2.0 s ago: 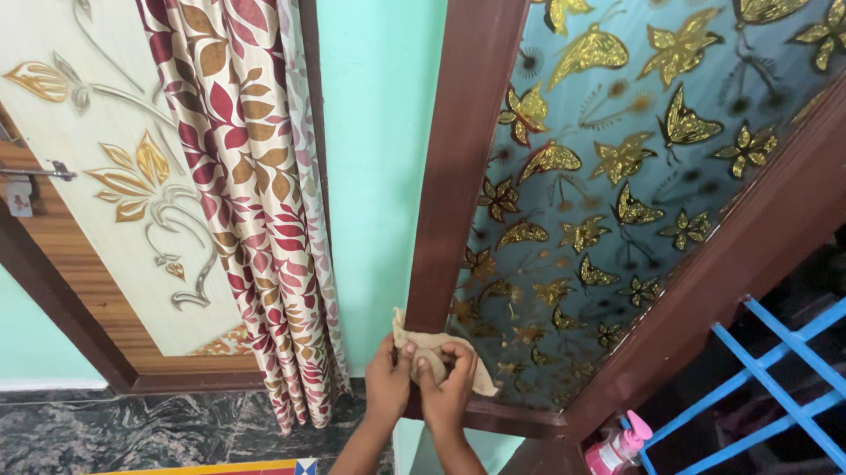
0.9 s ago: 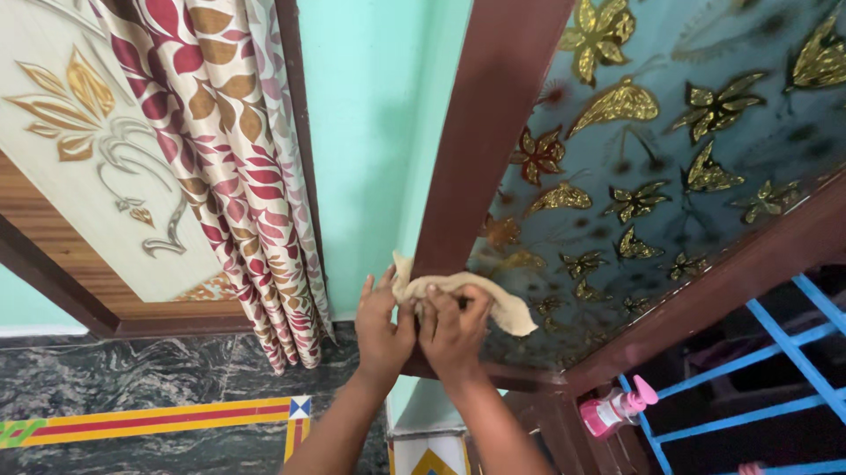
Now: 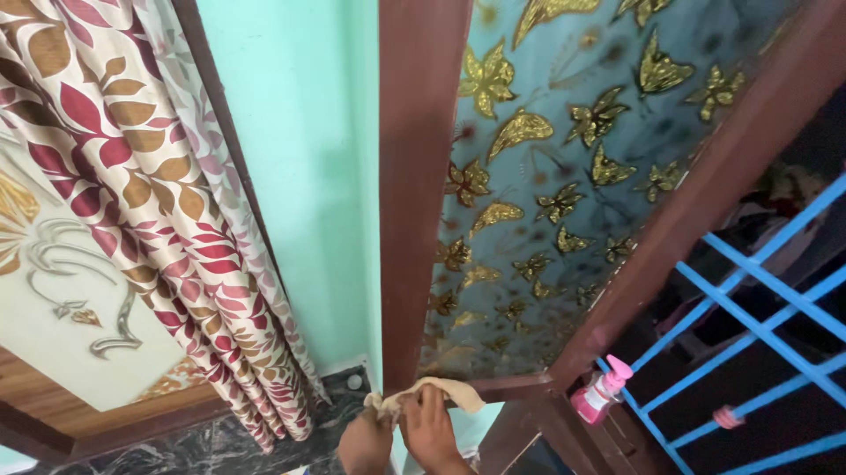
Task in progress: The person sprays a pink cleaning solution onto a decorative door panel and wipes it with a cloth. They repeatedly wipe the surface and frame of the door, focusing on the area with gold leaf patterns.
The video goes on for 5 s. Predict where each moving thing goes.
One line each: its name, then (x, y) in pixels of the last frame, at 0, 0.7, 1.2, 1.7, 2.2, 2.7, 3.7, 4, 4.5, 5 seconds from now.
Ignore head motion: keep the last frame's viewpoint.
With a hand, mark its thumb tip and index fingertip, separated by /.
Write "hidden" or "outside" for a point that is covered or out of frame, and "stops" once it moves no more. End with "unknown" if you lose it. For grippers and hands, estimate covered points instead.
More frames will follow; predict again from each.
beige cleaning cloth: (423, 395) (388, 398) (386, 392) (415, 337) (544, 199) (650, 52) outside outside outside hidden
left hand: (386, 414)/(376, 409) (365, 372)/(357, 367) (325, 352)/(265, 279) (419, 328)/(348, 206) (364, 206)/(284, 135) outside outside outside outside outside
right hand: (402, 411)/(405, 395) (384, 395)/(380, 376) (400, 362)/(377, 351) (442, 291)/(418, 277) (572, 136)/(616, 103) outside outside unknown

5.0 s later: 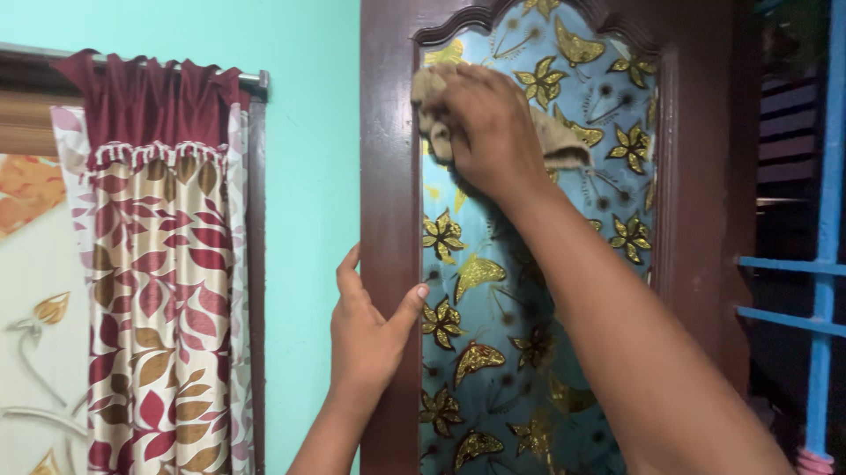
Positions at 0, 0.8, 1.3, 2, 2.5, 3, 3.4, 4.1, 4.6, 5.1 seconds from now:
beige cleaning cloth: (500, 121) (561, 85) (489, 147) (501, 157) (515, 97) (563, 80) (588, 79) (647, 141) (594, 149) (488, 183)
left hand: (424, 290)/(357, 252) (419, 290)/(358, 250) (421, 288)/(354, 252) (420, 290)/(357, 250) (421, 289)/(359, 245) (418, 291)/(352, 236) (418, 291)/(354, 237) (419, 301)/(337, 252) (416, 318)/(345, 257) (420, 329)/(346, 258)
right hand: (457, 126)/(438, 107) (520, 62)/(523, 44) (428, 146)/(433, 123) (447, 167)/(438, 152) (459, 85)/(453, 75) (515, 56)/(506, 39) (541, 51)/(531, 35) (610, 114)/(619, 99) (544, 127)/(564, 94) (428, 200)/(426, 168)

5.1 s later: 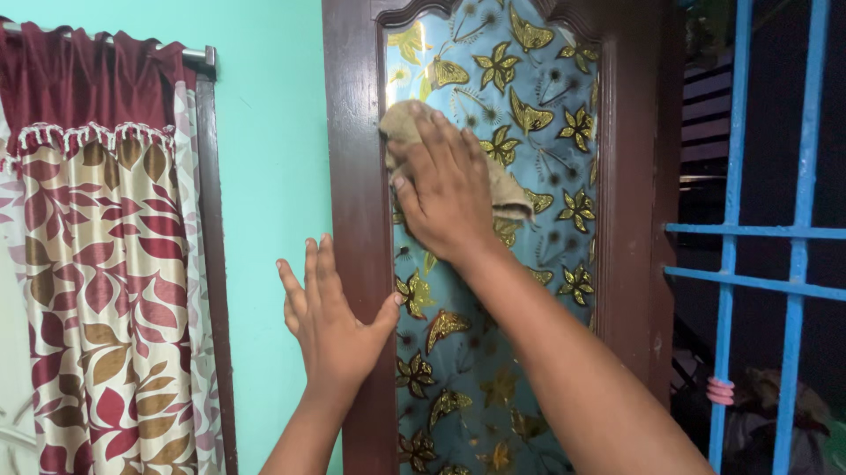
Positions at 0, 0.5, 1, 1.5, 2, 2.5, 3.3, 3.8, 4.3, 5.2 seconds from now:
beige cleaning cloth: (456, 161) (459, 286) (490, 233) (468, 256) (453, 166) (521, 90) (592, 174) (536, 246) (460, 213) (582, 205)
left hand: (397, 300)/(323, 236) (391, 306)/(323, 240) (397, 305)/(324, 242) (397, 306)/(326, 243) (395, 304)/(324, 246) (395, 306)/(339, 245) (395, 311)/(326, 251) (395, 308)/(327, 252) (394, 313)/(327, 253) (385, 312)/(303, 264)
right hand: (401, 178)/(398, 147) (421, 320)/(413, 308) (493, 195)/(525, 148) (426, 264)/(409, 233) (399, 177)/(399, 109) (467, 85)/(488, 20) (533, 158)/(572, 110) (480, 235)/(519, 183) (412, 224)/(421, 151) (524, 190)/(566, 141)

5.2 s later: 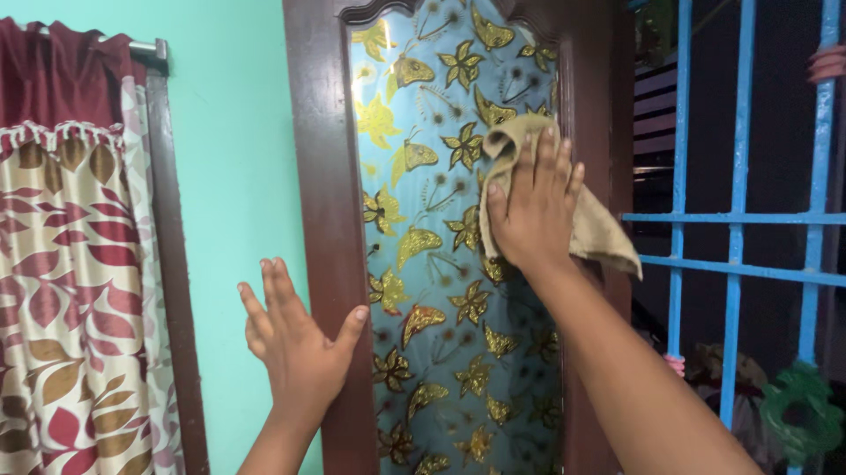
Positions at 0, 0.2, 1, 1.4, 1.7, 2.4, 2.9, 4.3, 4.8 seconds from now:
beige cleaning cloth: (549, 198) (521, 256) (431, 179) (428, 135) (431, 97) (519, 89) (424, 166) (498, 10) (537, 18)
left hand: (363, 309)/(276, 264) (365, 321)/(303, 261) (495, 435)/(491, 390) (452, 384)/(435, 366) (415, 205)/(387, 133) (370, 193)/(349, 122) (362, 187)/(338, 119) stops
right hand: (494, 184)/(532, 137) (463, 249)/(497, 196) (380, 197)/(391, 126) (372, 150)/(382, 76) (373, 115)/(387, 40) (452, 74)/(489, 18) (377, 180)/(376, 123) outside unknown

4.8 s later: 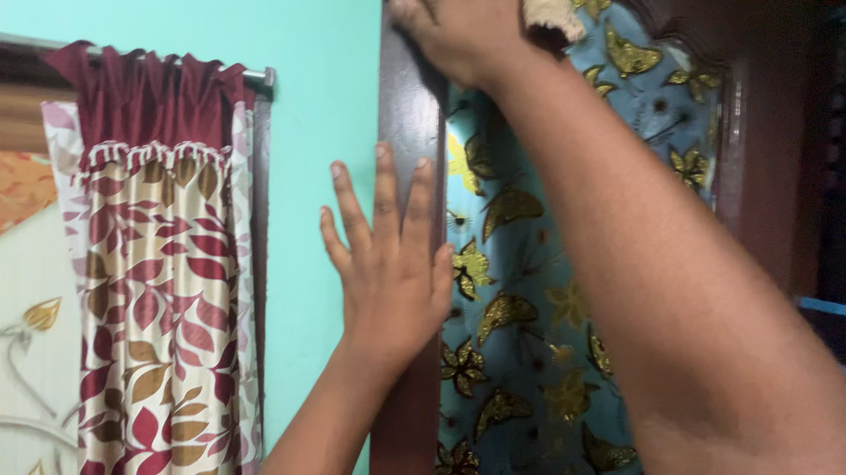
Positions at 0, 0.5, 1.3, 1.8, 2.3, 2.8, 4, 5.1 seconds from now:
beige cleaning cloth: (694, 38) (741, 44) (654, 75) (568, 79) (535, 63) (475, 49) (435, 176) (451, 31)
brown door with blue and gold glass panel: (568, 412) (568, 412) (566, 419) (564, 417) (568, 412) (563, 429) (555, 427) (546, 415)
left hand: (447, 249)/(421, 163) (446, 257)/(413, 176) (441, 305)/(382, 227) (438, 316)/(374, 232) (438, 318)/(378, 232) (439, 320)/(339, 242) (415, 354)/(386, 328) (428, 359)/(396, 259)

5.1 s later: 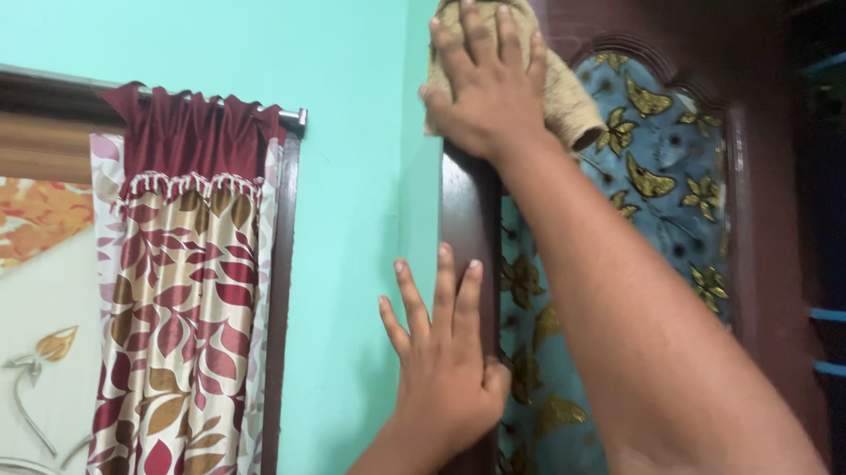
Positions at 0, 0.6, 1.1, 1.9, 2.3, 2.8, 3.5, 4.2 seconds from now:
beige cleaning cloth: (509, 77) (518, 74) (506, 127) (510, 240) (517, 314) (537, 458) (593, 206) (656, 141)
left hand: (495, 364)/(472, 265) (498, 368)/(424, 267) (497, 361)/(396, 266) (491, 445)/(349, 360) (462, 357)/(371, 290) (506, 303)/(463, 244) (556, 276)/(526, 202) (519, 277)/(509, 214)
right hand: (430, 85)/(438, 20) (437, 69)/outside (433, 166)/(448, 62) (429, 276)/(440, 179) (428, 333)/(446, 249) outside/(447, 404) (518, 212)/(518, 149) (581, 138)/(610, 81)

